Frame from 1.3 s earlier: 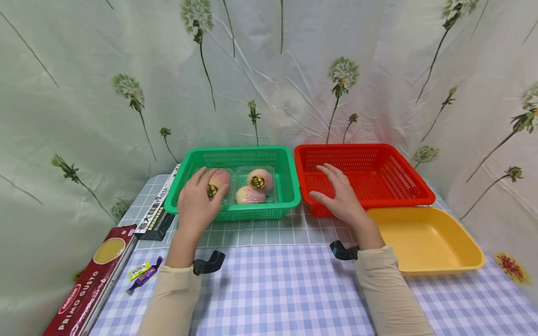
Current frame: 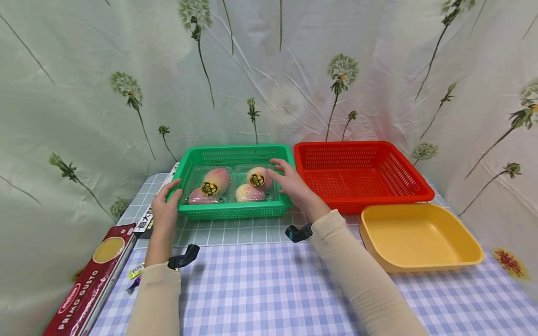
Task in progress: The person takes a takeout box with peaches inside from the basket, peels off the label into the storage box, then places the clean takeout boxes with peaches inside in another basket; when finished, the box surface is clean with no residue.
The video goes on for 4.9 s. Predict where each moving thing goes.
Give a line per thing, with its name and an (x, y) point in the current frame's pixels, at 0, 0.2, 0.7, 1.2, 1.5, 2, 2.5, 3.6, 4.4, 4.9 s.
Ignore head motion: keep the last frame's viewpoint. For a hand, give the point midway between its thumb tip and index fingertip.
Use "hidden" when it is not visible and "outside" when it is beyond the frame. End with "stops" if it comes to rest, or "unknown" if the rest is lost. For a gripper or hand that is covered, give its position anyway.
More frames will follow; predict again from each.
clear plastic box of peaches: (254, 184) (254, 184) (254, 185) (253, 180) (253, 179) (255, 175) (270, 175) (289, 244) (294, 243) (299, 240)
black and gold oval label: (257, 180) (257, 180) (256, 180) (253, 177) (251, 175) (256, 165) (276, 165) (291, 235) (297, 230) (301, 227)
left hand: (175, 184) (175, 185) (173, 185) (173, 186) (173, 186) (172, 186) (167, 187) (234, 191) (275, 239) (280, 236)
right hand: (265, 165) (261, 168) (258, 176) (256, 173) (256, 172) (267, 162) (290, 162) (298, 220) (305, 221) (307, 220)

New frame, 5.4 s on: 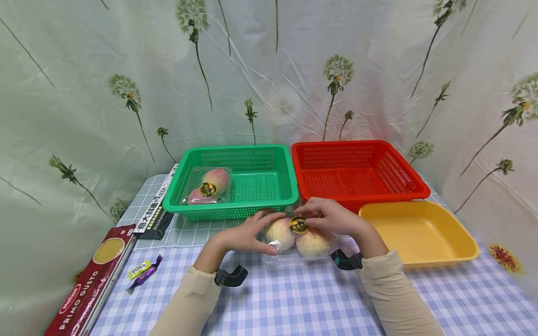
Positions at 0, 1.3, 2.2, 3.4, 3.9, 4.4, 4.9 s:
black and gold oval label: (299, 225) (321, 208) (375, 221) stops
left hand: (280, 234) (280, 234) (280, 232) (276, 227) (282, 217) (285, 225) (283, 222)
right hand: (297, 221) (320, 206) (375, 220) (385, 220) (394, 184) (406, 179) (401, 185)

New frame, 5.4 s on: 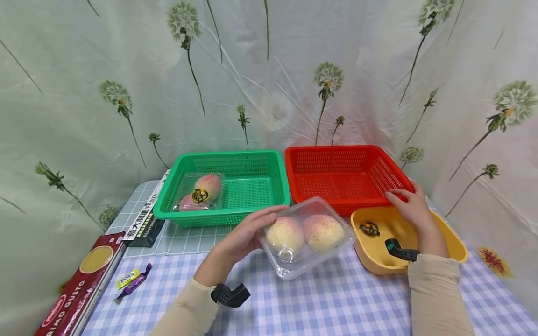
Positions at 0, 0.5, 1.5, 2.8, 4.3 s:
clear plastic box of peaches: (304, 236) (317, 195) (337, 181) (354, 184) (353, 184)
left hand: (280, 214) (288, 181) (320, 169) (337, 184) (274, 195)

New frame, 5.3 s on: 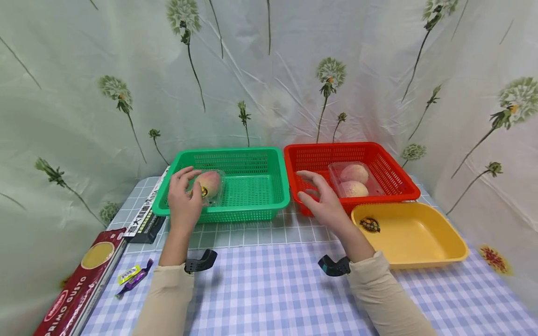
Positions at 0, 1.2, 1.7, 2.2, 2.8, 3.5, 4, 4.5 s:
clear plastic box of peaches: (204, 188) (204, 188) (200, 189) (204, 190) (223, 186) (240, 176) (253, 176) (268, 200)
black and gold oval label: (203, 191) (203, 191) (199, 192) (202, 191) (219, 188) (244, 171) (267, 171) (283, 197)
left hand: (194, 177) (165, 188) (165, 188) (165, 188) (165, 189) (164, 190) (158, 189) (164, 174)
right hand: (297, 184) (227, 186) (216, 187) (218, 186) (228, 183) (255, 164) (278, 162) (290, 184)

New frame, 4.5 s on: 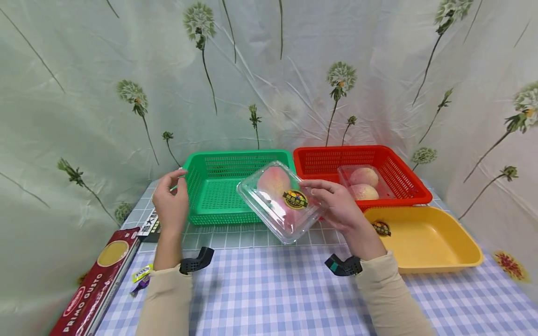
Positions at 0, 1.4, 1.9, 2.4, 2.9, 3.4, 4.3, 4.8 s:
clear plastic box of peaches: (281, 201) (293, 246) (293, 246) (302, 244) stops
black and gold oval label: (295, 199) (306, 235) (306, 235) (312, 231) stops
left hand: (179, 175) (280, 227) (277, 245) (285, 242) stops
right hand: (302, 186) (300, 220) (307, 221) (312, 222) (304, 232) (317, 230) (313, 221) (310, 226)

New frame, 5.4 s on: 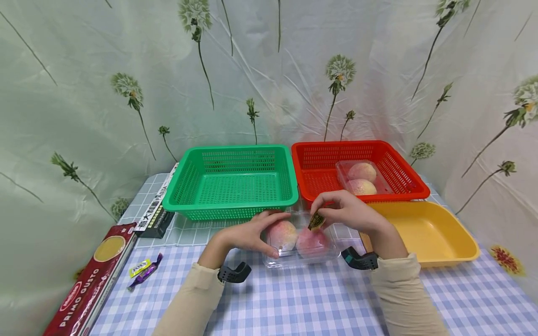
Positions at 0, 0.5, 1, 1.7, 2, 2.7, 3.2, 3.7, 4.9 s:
clear plastic box of peaches: (298, 239) (298, 239) (298, 240) (298, 239) (298, 239) (299, 249) (299, 248) (305, 251) (317, 248)
black and gold oval label: (316, 220) (357, 200) (385, 213) (401, 222) (399, 229) stops
left hand: (283, 236) (282, 237) (282, 237) (283, 237) (282, 237) (280, 234) (285, 229) (293, 229) (301, 219)
right hand: (312, 215) (352, 195) (381, 208) (401, 219) (400, 220) (405, 190) (413, 181) (407, 186) (405, 188)

